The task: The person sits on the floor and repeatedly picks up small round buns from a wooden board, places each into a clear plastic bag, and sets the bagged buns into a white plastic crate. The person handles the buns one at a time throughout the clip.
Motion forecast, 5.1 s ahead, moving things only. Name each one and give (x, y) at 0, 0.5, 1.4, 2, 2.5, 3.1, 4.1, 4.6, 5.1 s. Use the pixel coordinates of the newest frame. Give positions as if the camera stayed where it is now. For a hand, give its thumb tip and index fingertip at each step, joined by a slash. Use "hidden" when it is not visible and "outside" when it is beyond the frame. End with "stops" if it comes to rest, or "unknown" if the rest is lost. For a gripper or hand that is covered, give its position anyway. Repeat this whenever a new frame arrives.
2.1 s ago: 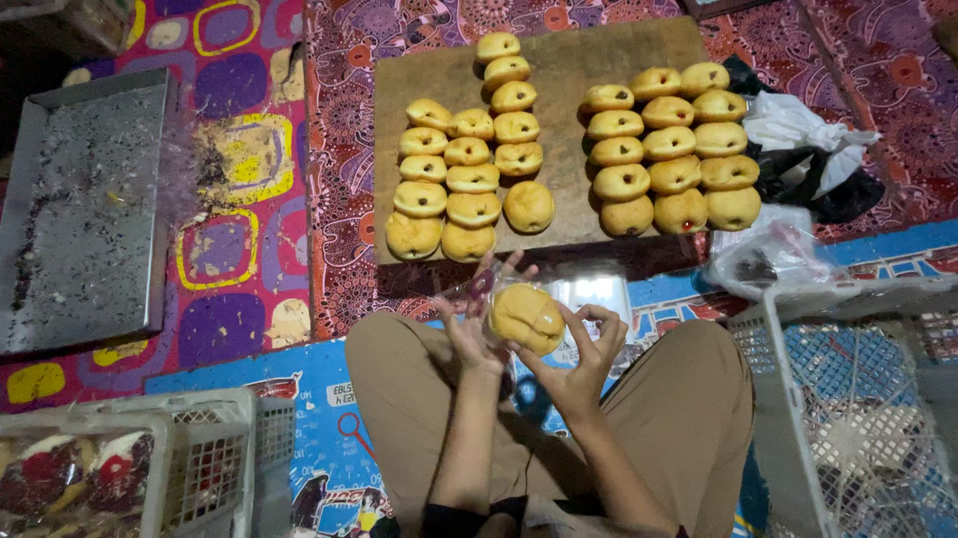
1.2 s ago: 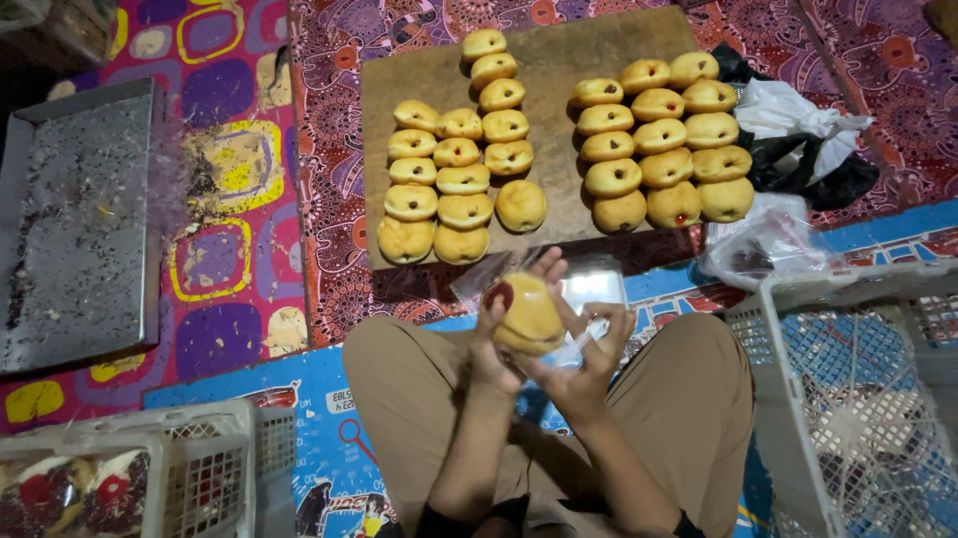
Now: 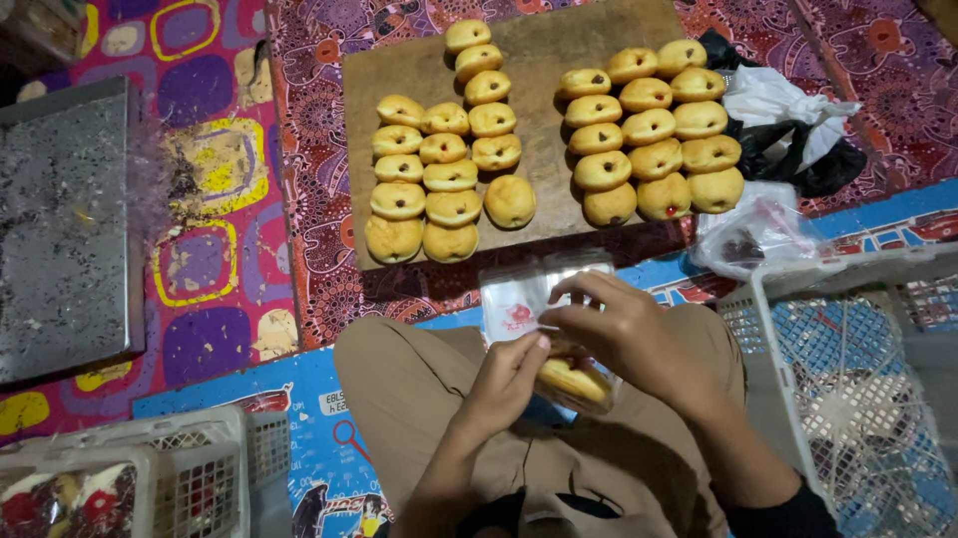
round golden bun: (572, 381) (551, 386) (449, 388) (425, 351) (463, 289) (448, 287) stops
round golden bun: (510, 202) (510, 202) (510, 202) (510, 202) (510, 202) (510, 202) (509, 199) (483, 306) (520, 308)
clear plastic bag with logo: (569, 375) (551, 383) (448, 378) (425, 356) (463, 289) (448, 287) stops
clear plastic bag with logo: hidden hidden hidden hidden (595, 307) (603, 317) (408, 289) (470, 287) (461, 297)
left hand: (549, 339)/(554, 356) (539, 368)/(533, 371) (415, 336)/(423, 341) (400, 359)/(393, 361) (472, 294)/(460, 286) (607, 316)/(611, 304) (369, 279)/(391, 264) (423, 297)/(457, 265) (424, 304)/(457, 268)
right hand: (558, 337)/(548, 314) (575, 343)/(569, 329) (478, 346)/(465, 349) (532, 323)/(528, 321) (598, 284)/(598, 282) (625, 337)/(609, 308) (502, 222)/(541, 203) (493, 344)/(519, 305) (530, 339)/(559, 297)

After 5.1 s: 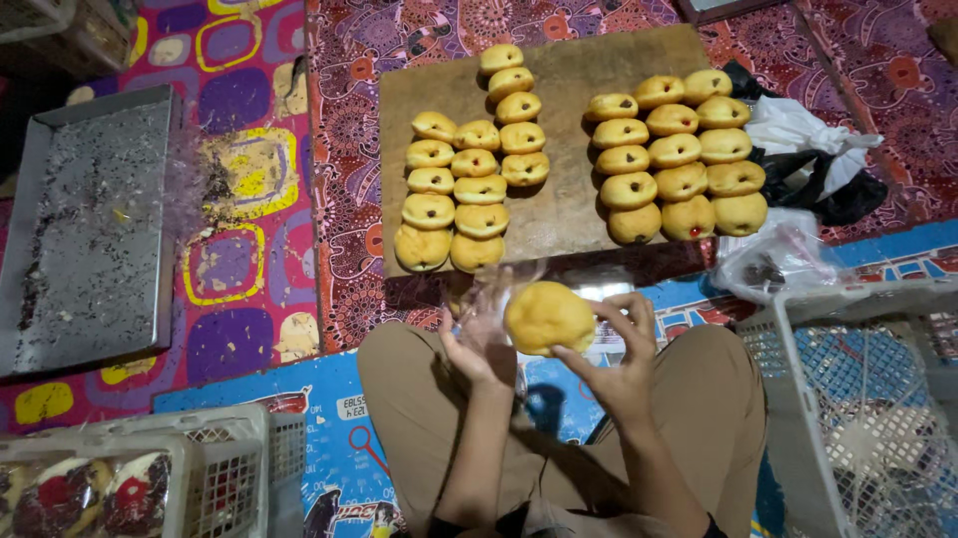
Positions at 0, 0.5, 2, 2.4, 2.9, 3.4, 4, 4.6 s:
round golden bun: (548, 318) (521, 320) (509, 374) (503, 320) (453, 379) (442, 361) (461, 302) (461, 302)
clear plastic bag with logo: (484, 306) (487, 306) (506, 371) (499, 328) (453, 371) (442, 364) (461, 302) (461, 302)
clear plastic bag with logo: hidden hidden hidden hidden hidden hidden (605, 336) (543, 321)
left hand: (446, 311)/(480, 277) (485, 309)/(462, 251) (489, 361)/(499, 346) (484, 369)/(461, 330) (415, 340)/(428, 347) (414, 359)/(404, 367) (539, 318)/(522, 296) (512, 317)/(516, 279)
right hand: (553, 350)/(584, 310) (527, 356)/(547, 305) (649, 303)/(641, 271) (490, 352)/(520, 298) (488, 321)/(480, 329) (512, 355)/(512, 358) (609, 320)/(607, 318) (548, 334)/(544, 283)

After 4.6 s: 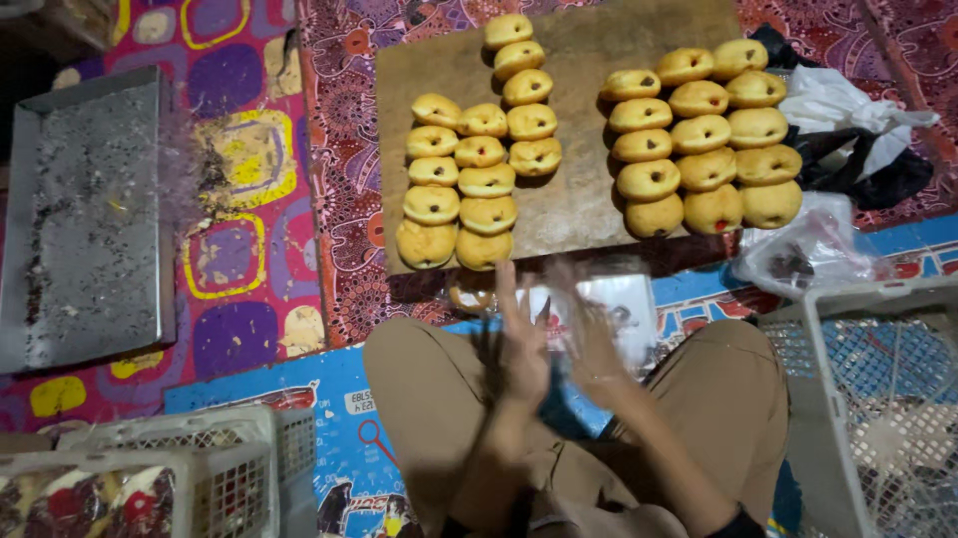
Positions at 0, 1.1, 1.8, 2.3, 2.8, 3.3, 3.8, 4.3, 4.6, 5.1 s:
round golden bun: (484, 248) (492, 331) (486, 333) (560, 438) (489, 388) (478, 402) (438, 348) (477, 297) (476, 306) (916, 355)
clear plastic bag with logo: (557, 326) (456, 323) (484, 325) (556, 425) (491, 378) (478, 390) (440, 355) (477, 298) (476, 307) (913, 355)
left hand: (524, 325)/(527, 283) (425, 315)/(439, 298) (475, 331)/(497, 298) (545, 393)/(554, 395) (467, 355)/(485, 344) (444, 360)/(457, 359) (408, 365)/(406, 367) (468, 280)/(446, 283) (468, 285)/(459, 299) (708, 384)/(700, 326)
right hand: (562, 336)/(557, 283) (505, 360)/(524, 324) (528, 390)/(523, 386) (549, 397)/(538, 372) (700, 316)/(709, 303) (499, 371)/(488, 347) (479, 356)/(480, 374) (488, 278)/(511, 276) (479, 298)/(490, 297) (887, 373)/outside

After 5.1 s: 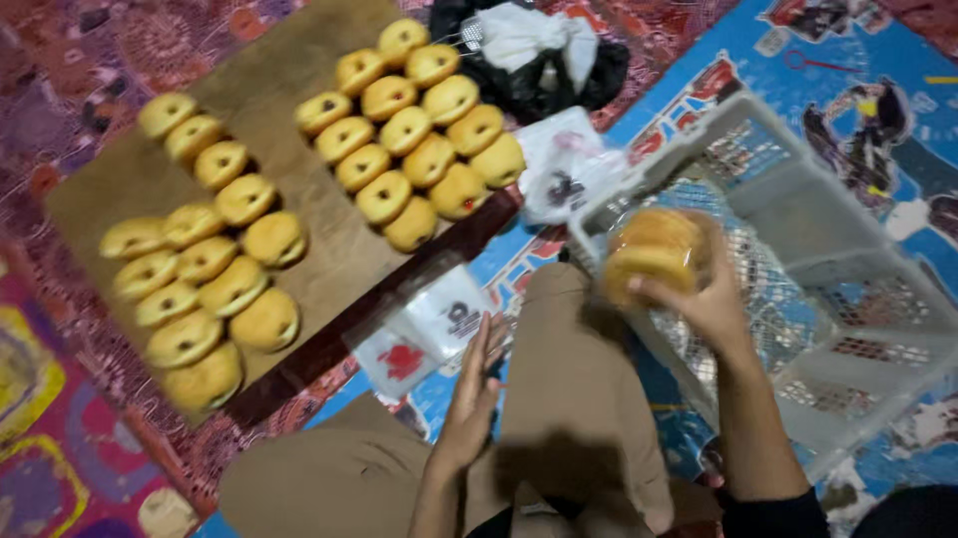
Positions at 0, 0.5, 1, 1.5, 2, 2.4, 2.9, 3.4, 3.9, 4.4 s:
round golden bun: (653, 256) (635, 235) (633, 250) stops
round golden bun: (265, 320) (265, 320) (265, 320) (265, 320) (265, 320) (278, 313) (304, 403) (254, 419) (398, 500) (381, 486)
clear plastic bag with logo: (653, 256) (635, 235) (633, 250) stops
clear plastic bag with logo: hidden hidden (474, 303) (469, 357) (397, 390) (222, 445) (245, 424) (226, 435) (383, 507) (373, 488)
left hand: (494, 383)/(483, 320) (407, 371)/(423, 352) (332, 450)/(333, 434) (430, 330)/(394, 318) (294, 427)/(264, 366) (164, 467)/(182, 435) (195, 473)/(195, 397) (233, 461)/(237, 379) (375, 459)/(391, 441) (340, 476)/(359, 465)
right hand: (635, 286)/(677, 216) (626, 223)/(662, 202) (460, 288)/(456, 277) (470, 330)/(464, 326) (369, 385)/(348, 361) (276, 340)/(290, 293) (315, 452)/(324, 397) (304, 474)/(285, 487) (323, 491)/(309, 469) (410, 370)/(391, 360)

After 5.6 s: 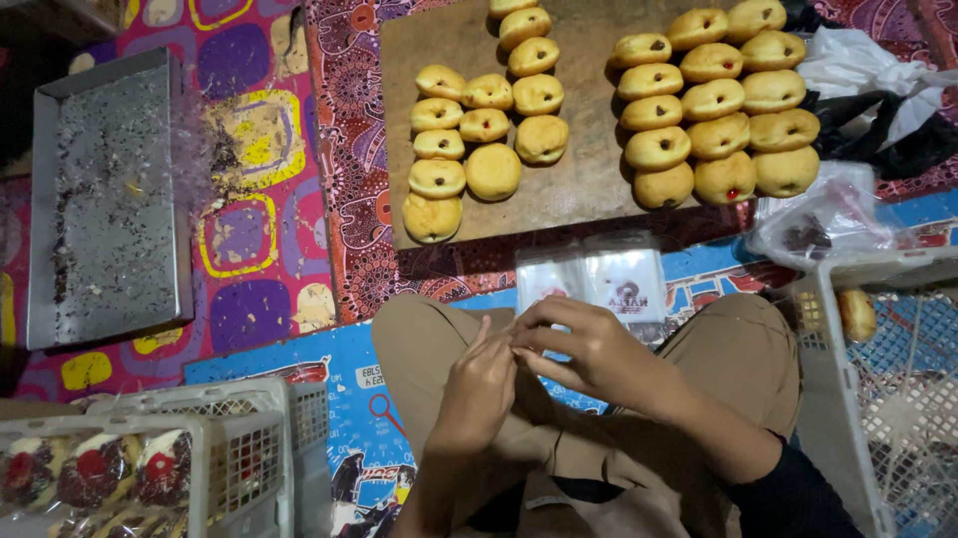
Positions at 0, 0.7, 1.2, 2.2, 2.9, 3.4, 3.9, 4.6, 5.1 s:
round golden bun: hidden (491, 316) (475, 366) (455, 301) (482, 275) stops
round golden bun: (493, 170) (493, 170) (493, 170) (493, 170) (493, 170) (493, 170) (500, 181) (454, 295) (547, 389)
clear plastic bag with logo: (516, 356) (493, 325) (477, 360) (455, 302) (482, 275) stops
clear plastic bag with logo: hidden hidden hidden (606, 283) (673, 295) (460, 280) (384, 284) (441, 291) (540, 389)
left hand: (510, 355)/(517, 338) (480, 362)/(458, 318) (438, 319)/(446, 322) (429, 298)/(422, 304) (655, 299)/(664, 289) (418, 263)/(432, 249) (343, 288)/(385, 262) (415, 293)/(429, 249) (529, 359)/(541, 356)
right hand: (524, 356)/(520, 339) (488, 355)/(517, 285) (498, 314)/(485, 321) (597, 281)/(596, 261) (658, 324)/(648, 301) (488, 325)/(479, 279) (492, 207)/(527, 179) (486, 335)/(486, 321) (527, 359)/(510, 339)

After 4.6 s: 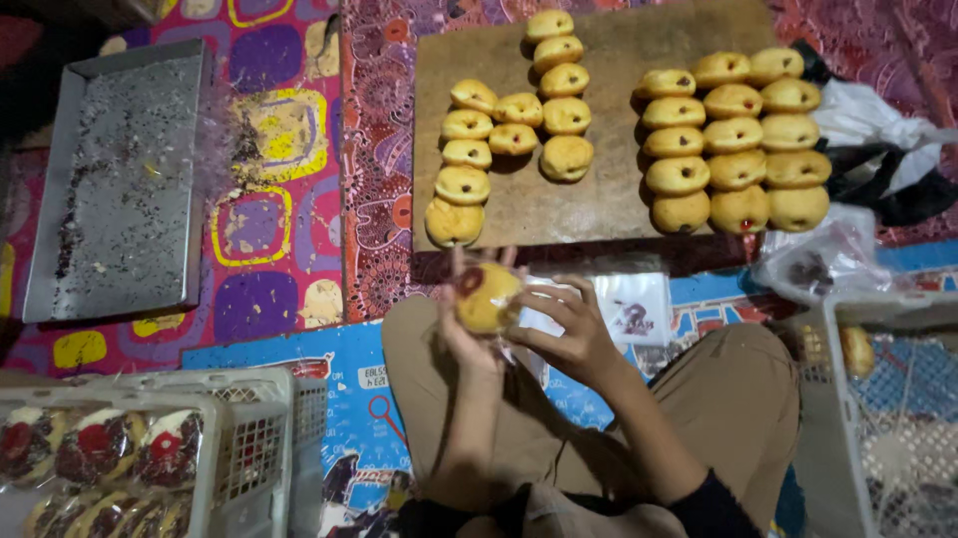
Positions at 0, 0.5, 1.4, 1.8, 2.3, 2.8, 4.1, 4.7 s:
round golden bun: (486, 297) (574, 395) (521, 338) (487, 354) (467, 326) (506, 277) (495, 284) hidden
round golden bun: (454, 221) (454, 221) (454, 221) (454, 221) (454, 221) (454, 221) (451, 223) (475, 299)
clear plastic bag with logo: (481, 291) (574, 392) (519, 342) (487, 345) (467, 328) (504, 277) (495, 284) hidden
clear plastic bag with logo: hidden hidden hidden hidden hidden (646, 324) (363, 319) (450, 286)
left hand: (443, 294)/(459, 253) (550, 368)/(561, 367) (486, 358)/(431, 321) (447, 309)/(452, 314) (441, 324)/(436, 331) (538, 294)/(532, 278) (329, 311)/(339, 310) (418, 287)/(415, 266)
right hand: (517, 339)/(521, 324) (558, 364)/(545, 342) (504, 353)/(526, 290) (518, 298)/(514, 308) (545, 325)/(544, 331) (656, 306)/(653, 308) (432, 235)/(484, 201) (470, 325)/(521, 270)

